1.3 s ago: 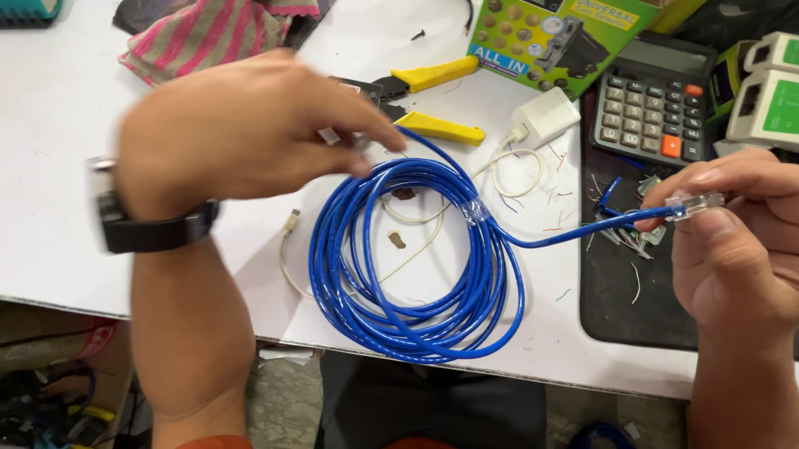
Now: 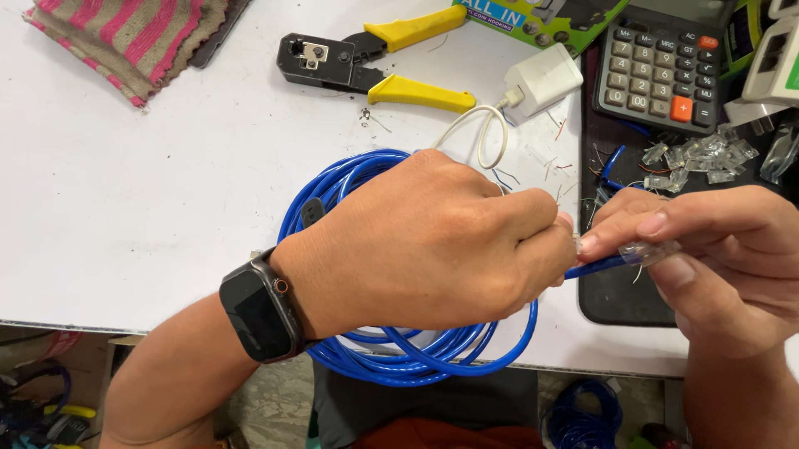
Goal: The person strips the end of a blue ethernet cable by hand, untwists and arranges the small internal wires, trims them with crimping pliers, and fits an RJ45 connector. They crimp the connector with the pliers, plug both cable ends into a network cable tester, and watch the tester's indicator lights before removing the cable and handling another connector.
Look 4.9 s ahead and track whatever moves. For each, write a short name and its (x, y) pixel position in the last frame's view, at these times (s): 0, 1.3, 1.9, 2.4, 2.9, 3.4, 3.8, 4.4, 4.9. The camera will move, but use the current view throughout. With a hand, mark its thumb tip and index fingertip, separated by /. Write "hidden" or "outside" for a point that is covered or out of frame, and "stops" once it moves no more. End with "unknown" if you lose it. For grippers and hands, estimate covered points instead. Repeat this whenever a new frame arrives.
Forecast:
coiled blue ethernet cable: (402, 268) (403, 270) (412, 276) (431, 295) (403, 291) (342, 294) (331, 331) (422, 264) (442, 252)
yellow-handled crimping pliers: (368, 65) (368, 65) (368, 65) (368, 65) (368, 65) (362, 66) (425, 9) outside (676, 103)
clear RJ45 connector: (649, 251) (642, 247) (654, 216) (731, 130) (354, 38) (262, 168) (294, 107) hidden hidden
left hand: (546, 260)/(520, 242) (537, 252)/(512, 242) (452, 149)/(495, 100) (672, 221)/outside (392, 83)/(365, 11) (270, 201)/(273, 152) (283, 170)/(306, 102) (648, 155)/(613, 147) (644, 155)/(625, 148)
right hand: (670, 252)/(666, 219) (664, 246)/(653, 216) (666, 213)/(672, 183) (721, 148)/(703, 123) (555, 125)/(549, 105) (391, 150)/(351, 14) (407, 57)/outside (688, 187)/(778, 60) (608, 184)/(652, 74)

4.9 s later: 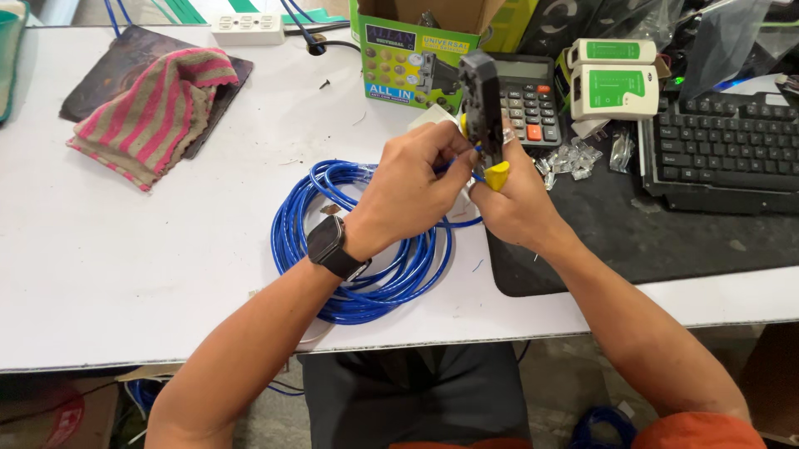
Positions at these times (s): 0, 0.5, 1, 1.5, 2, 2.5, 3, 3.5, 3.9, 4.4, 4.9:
coiled blue ethernet cable: (362, 243) (361, 241) (361, 241) (361, 241) (360, 239) (346, 241) (347, 239) (329, 243) (300, 244) (253, 242) (279, 265)
yellow-handled crimping pliers: (484, 125) (487, 124) (484, 129) (496, 133) (537, 143) (510, 200) stops
clear RJ45 connector: hidden hidden hidden hidden (451, 135) (454, 172) (441, 166) (430, 161) (430, 161) (430, 161) hidden
left hand: (470, 156)/(461, 155) (468, 167)/(469, 157) (470, 170)/(467, 167) (456, 150)/(458, 147) (447, 142)/(452, 147) (448, 178)/(432, 178) (455, 204)/(444, 182) (404, 246)/(403, 211) (364, 262)/(391, 204) (331, 241)/(355, 206) (450, 159)/(439, 140)
right hand: (478, 185)/(475, 112) (468, 171)/(460, 159) (475, 173)/(470, 164) (470, 182)/(460, 163) (535, 173)/(509, 118) (505, 232)/(515, 163) (446, 206)/(461, 202) (480, 216)/(511, 224) (523, 205)/(555, 221) (497, 186)/(526, 208) (496, 182)/(503, 199)

